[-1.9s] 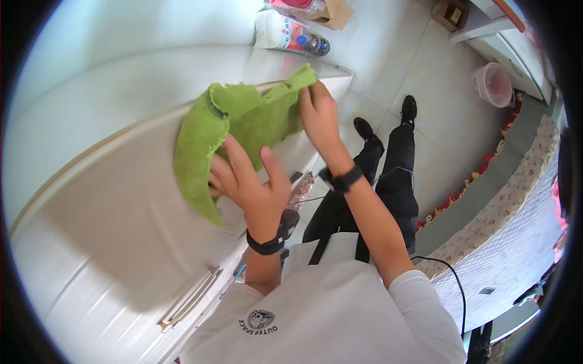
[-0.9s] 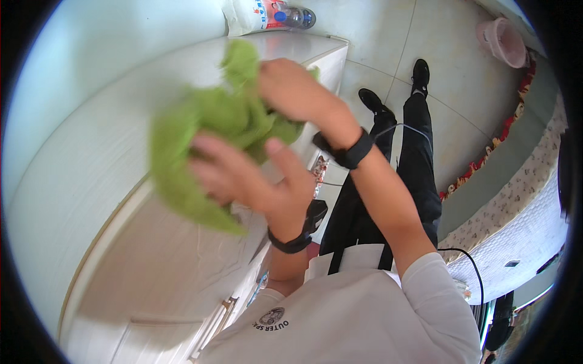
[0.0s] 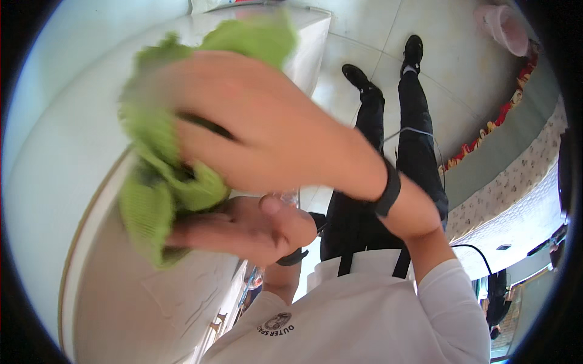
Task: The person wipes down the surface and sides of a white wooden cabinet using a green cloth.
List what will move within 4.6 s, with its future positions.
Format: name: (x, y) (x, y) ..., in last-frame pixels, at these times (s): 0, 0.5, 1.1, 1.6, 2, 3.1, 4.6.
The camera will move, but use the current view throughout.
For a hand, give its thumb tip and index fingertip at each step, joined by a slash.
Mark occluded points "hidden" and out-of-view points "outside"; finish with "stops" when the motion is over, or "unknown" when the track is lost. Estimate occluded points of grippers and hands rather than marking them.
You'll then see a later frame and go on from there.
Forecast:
green cloth: (159, 132) (238, 94) (275, 103) (250, 168) (241, 191) (271, 177) (283, 122)
left hand: (261, 189)/(151, 211) (288, 128)/(235, 116) (293, 140)/(255, 125) (267, 197)/(233, 202) (270, 213)/(237, 223) (268, 184)/(256, 200) (292, 132)/(282, 133)
right hand: (201, 112)/(172, 86) (239, 82)/(230, 70) (252, 98)/(262, 65) (249, 141)/(249, 108) (242, 198)/(229, 180) (268, 158)/(259, 159) (298, 119)/(291, 112)

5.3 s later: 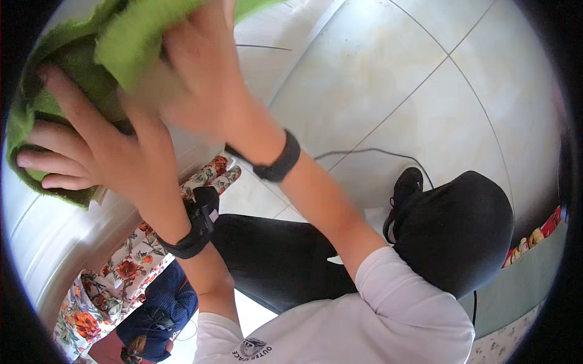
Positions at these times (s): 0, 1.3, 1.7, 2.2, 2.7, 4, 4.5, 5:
green cloth: (105, 50) (102, 88) (180, 137) (220, 79) (225, 127) (220, 154) (178, 203) (143, 222)
left hand: (154, 65)/(86, 38) (138, 80)/(95, 42) (194, 148)/(167, 135) (215, 166)/(200, 155) (242, 166)/(229, 154) (223, 174)/(204, 182) (177, 203)/(169, 210) (152, 217)/(147, 216)
right hand: (177, 44)/(172, 8) (158, 36)/(156, 7) (176, 132)/(163, 95) (198, 146)/(194, 144) (237, 138)/(227, 132) (275, 133)/(249, 129) (205, 204)/(192, 184) (172, 214)/(161, 201)

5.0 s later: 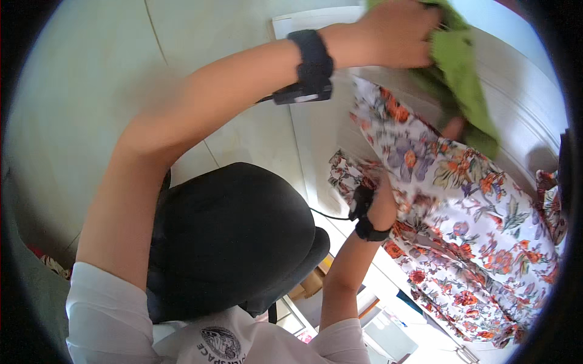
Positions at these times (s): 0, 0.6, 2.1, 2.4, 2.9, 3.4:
green cloth: (455, 73) (468, 88) (319, 173) (297, 200) (275, 290) outside
floral print dress: (465, 227) (465, 227) (386, 231) (395, 263) (402, 306) outside
left hand: (433, 42)/(442, 23) (452, 38)/(442, 23) (329, 83)/(356, 76) (306, 143)/(346, 125) (239, 302)/(274, 288) outside
right hand: (389, 142)/(403, 133) (377, 151)/(388, 141) (295, 179)/(305, 172) (275, 216)/(282, 200) (242, 324)/(254, 309) outside

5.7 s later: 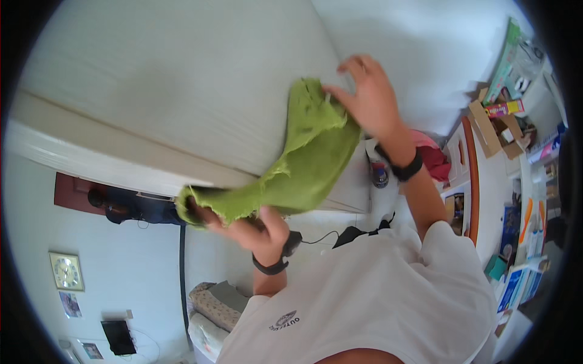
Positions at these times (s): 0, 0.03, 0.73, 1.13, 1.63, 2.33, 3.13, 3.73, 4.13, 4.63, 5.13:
green cloth: (296, 168) (296, 168) (290, 195) (259, 152) (161, 2) (258, 60) (292, 101) (320, 90) (312, 93) (330, 133) (323, 170)
left hand: (257, 208)/(219, 193) (267, 205)/(236, 190) (290, 218)/(282, 193) (248, 209)/(228, 168) (108, 112)/(109, 35) (305, 144)/(256, 109) (327, 128)/(302, 104) (347, 112)/(326, 88) (347, 106)/(330, 78) (347, 157)/(332, 134) (312, 196)/(278, 200)
right hand: (346, 81)/(345, 70) (339, 96)/(339, 86) (330, 180)/(322, 154) (279, 152)/(264, 107) (183, 1)/outside (258, 60)/(238, 21) (303, 90)/(283, 71) (323, 73)/(316, 66) (315, 89)/(307, 78) (332, 123)/(328, 108) (329, 152)/(312, 139)

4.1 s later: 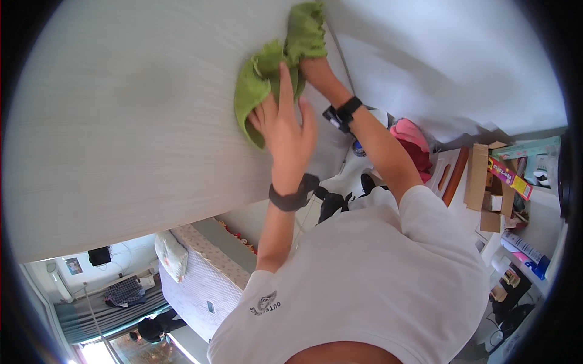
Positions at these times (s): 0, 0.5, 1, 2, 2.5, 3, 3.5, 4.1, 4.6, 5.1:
green cloth: (278, 68) (295, 111) (247, 171) (236, 151) (247, 156) (273, 165) (289, 170) (264, 167) (275, 92) (293, 76)
left hand: (304, 103)/(288, 68) (298, 146)/(287, 120) (230, 192)/(192, 196) (241, 176)/(211, 178) (247, 172)/(225, 171) (265, 167)/(250, 167) (290, 175)/(279, 173) (269, 173)/(249, 167) (314, 113)/(285, 89) (297, 121)/(272, 103)
right hand: (295, 57)/(289, 42) (308, 95)/(311, 76) (265, 149)/(251, 131) (250, 182)/(224, 175) (262, 154)/(239, 135) (305, 158)/(284, 146) (302, 177)/(289, 172) (281, 155)/(272, 139) (307, 67)/(305, 55) (291, 69)/(295, 48)

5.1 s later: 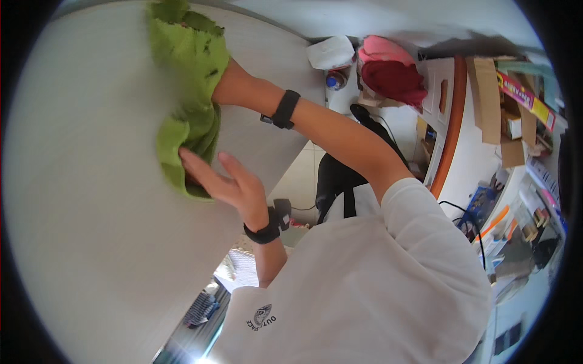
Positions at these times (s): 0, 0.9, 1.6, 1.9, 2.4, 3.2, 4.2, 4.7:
green cloth: (189, 96) (248, 113) (261, 113) (272, 62) (259, 62) (272, 84) (268, 70) (251, 119)
left hand: (224, 149)/(186, 146) (264, 133)/(237, 122) (274, 130)/(247, 117) (287, 78)/(263, 64) (282, 89)/(257, 75) (284, 97)/(261, 87) (297, 82)/(276, 74) (273, 171)/(252, 163)
right hand: (186, 83)/(174, 56) (255, 108)/(252, 95) (254, 113)/(252, 96) (265, 68)/(263, 59) (257, 77)/(255, 68) (264, 94)/(264, 81) (281, 68)/(278, 59) (246, 111)/(247, 94)

